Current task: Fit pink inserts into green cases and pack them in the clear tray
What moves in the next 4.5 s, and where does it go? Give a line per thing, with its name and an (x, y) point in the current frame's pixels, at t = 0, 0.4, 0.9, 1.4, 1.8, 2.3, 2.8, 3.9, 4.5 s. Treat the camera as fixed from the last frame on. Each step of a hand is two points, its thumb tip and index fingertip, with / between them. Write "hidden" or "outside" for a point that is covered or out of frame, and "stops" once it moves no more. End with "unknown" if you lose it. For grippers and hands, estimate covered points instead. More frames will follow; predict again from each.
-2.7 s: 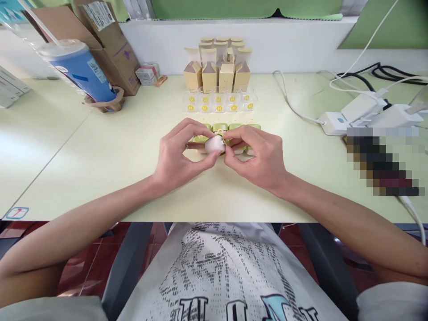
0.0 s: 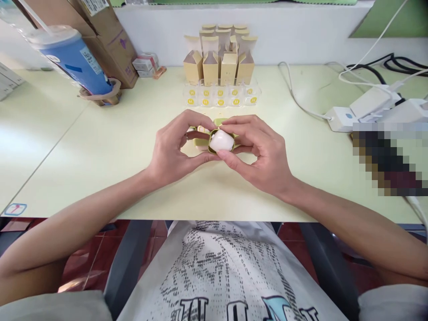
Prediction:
pink egg-shaped insert: (221, 141) (222, 142) (239, 128) (225, 140) (220, 145) (224, 141) (221, 146) (220, 145) (216, 142)
left hand: (225, 161)/(215, 131) (228, 163)/(216, 137) (224, 164)/(211, 137) (220, 156)/(216, 138) (219, 152)/(211, 138) (219, 148)/(216, 137) (221, 146)/(219, 138) (224, 166)/(216, 126) (226, 152)/(215, 135)
right hand: (218, 155)/(214, 133) (216, 152)/(212, 134) (236, 144)/(235, 110) (231, 149)/(225, 142) (229, 150)/(209, 141) (227, 149)/(209, 139) (228, 150)/(211, 147) (219, 153)/(212, 140) (226, 153)/(221, 138)

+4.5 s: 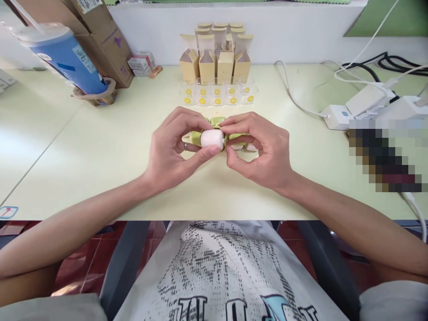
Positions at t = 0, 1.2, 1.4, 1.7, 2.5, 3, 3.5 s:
pink egg-shaped insert: (212, 140) (210, 142) (205, 132) (211, 127) hidden hidden (185, 149)
green case with loop: (217, 138) (217, 140) (215, 136) (220, 130) (217, 138) (174, 130) (184, 142)
left hand: (222, 150)/(212, 133) (222, 153)/(220, 132) (214, 142)/(216, 119) (221, 148)/(227, 123) (221, 162)/(227, 109) (169, 148)/(173, 125) (181, 144)/(174, 138)
right hand: (223, 151)/(217, 136) (228, 147)/(214, 140) (217, 152)/(207, 124) (222, 140)/(221, 113) (222, 150)/(220, 112) (243, 131)/(235, 112) (280, 99)/(270, 102)

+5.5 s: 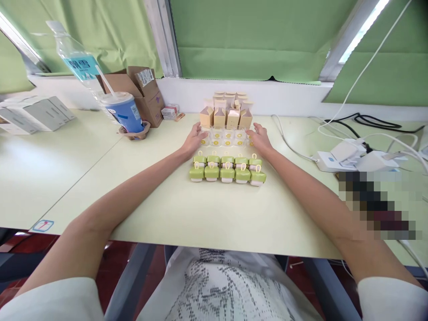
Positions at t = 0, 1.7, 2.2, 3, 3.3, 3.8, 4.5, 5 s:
green case with loop: (196, 174) (196, 174) (196, 174) (196, 173) (193, 174) (205, 129) (204, 140) (203, 143)
right hand: (246, 131)/(250, 123) (222, 134)/(234, 130) (220, 131)/(232, 128) (200, 163)/(197, 168) (198, 164)/(196, 169) (206, 125)/(205, 128) (206, 133)/(201, 137) (205, 138)/(201, 139)

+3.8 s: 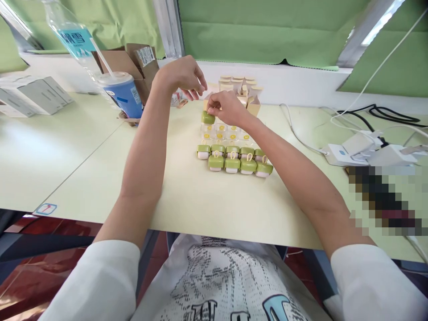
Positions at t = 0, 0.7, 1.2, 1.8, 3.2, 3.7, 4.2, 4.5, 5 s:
pink egg-shaped insert: hidden hidden hidden hidden (258, 30) (243, 62) (239, 64) (231, 69) hidden
green case with loop: (209, 117) (207, 129) (206, 132) (205, 133) (259, 26) (246, 58) (239, 56) (231, 59) (200, 100)
clear tray cup with smiley sticker: (206, 136) (206, 136) (206, 136) (206, 136) (261, 19) (243, 58) (240, 47) (231, 63) (200, 104)
right hand: (210, 111)/(209, 114) (210, 120)/(205, 124) (209, 126)/(205, 127) (207, 134)/(205, 131) (255, 15)/(257, 26) (234, 64)/(244, 43) (233, 82)/(241, 46) (230, 78)/(231, 38) (215, 118)/(208, 119)

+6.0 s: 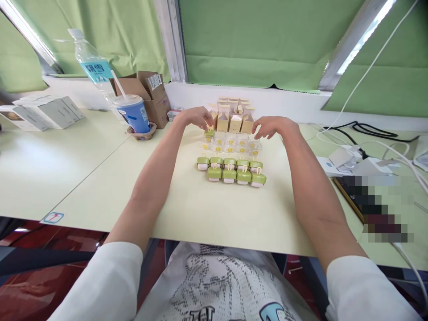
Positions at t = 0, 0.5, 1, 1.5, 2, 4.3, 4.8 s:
green case with loop: (203, 162) (203, 162) (203, 162) (203, 162) (203, 162) (202, 131) (212, 134)
clear tray cup with smiley sticker: (206, 147) (206, 147) (206, 147) (206, 147) (206, 147) (190, 142) (205, 142)
left hand: (208, 132)/(214, 127) (206, 141)/(214, 137) (210, 143)/(212, 140) (212, 141)/(212, 138) (212, 146)/(212, 144) (201, 143)/(198, 132) (213, 150)/(209, 130)
right hand: (254, 139)/(252, 134) (252, 147)/(244, 140) (252, 143)/(244, 138) (239, 134)/(231, 130) (248, 136)/(241, 134) (202, 144)/(194, 132) (215, 142)/(208, 130)

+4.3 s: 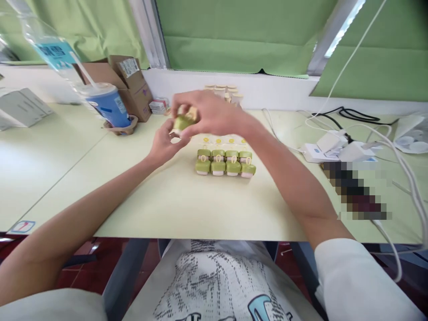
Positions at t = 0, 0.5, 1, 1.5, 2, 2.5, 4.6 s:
green case with loop: (184, 121) (195, 125) (191, 126) (186, 126) (186, 128) (190, 136) (191, 138)
green case with loop: (203, 167) (203, 167) (203, 167) (203, 167) (203, 167) (203, 167) (195, 120)
clear tray cup with smiley sticker: (175, 136) (186, 135) (187, 134) (184, 133) (186, 135) (190, 142) (191, 143)
left hand: (187, 136)/(183, 124) (198, 142)/(192, 121) (194, 137)/(191, 118) (186, 128)/(181, 121) (190, 134)/(184, 125) (194, 145)/(187, 130) unknown
right hand: (184, 136)/(174, 122) (199, 133)/(190, 120) (192, 135)/(186, 121) (193, 138)/(176, 123) (188, 137)/(183, 121) (191, 118)/(191, 122) (196, 122)/(200, 118)

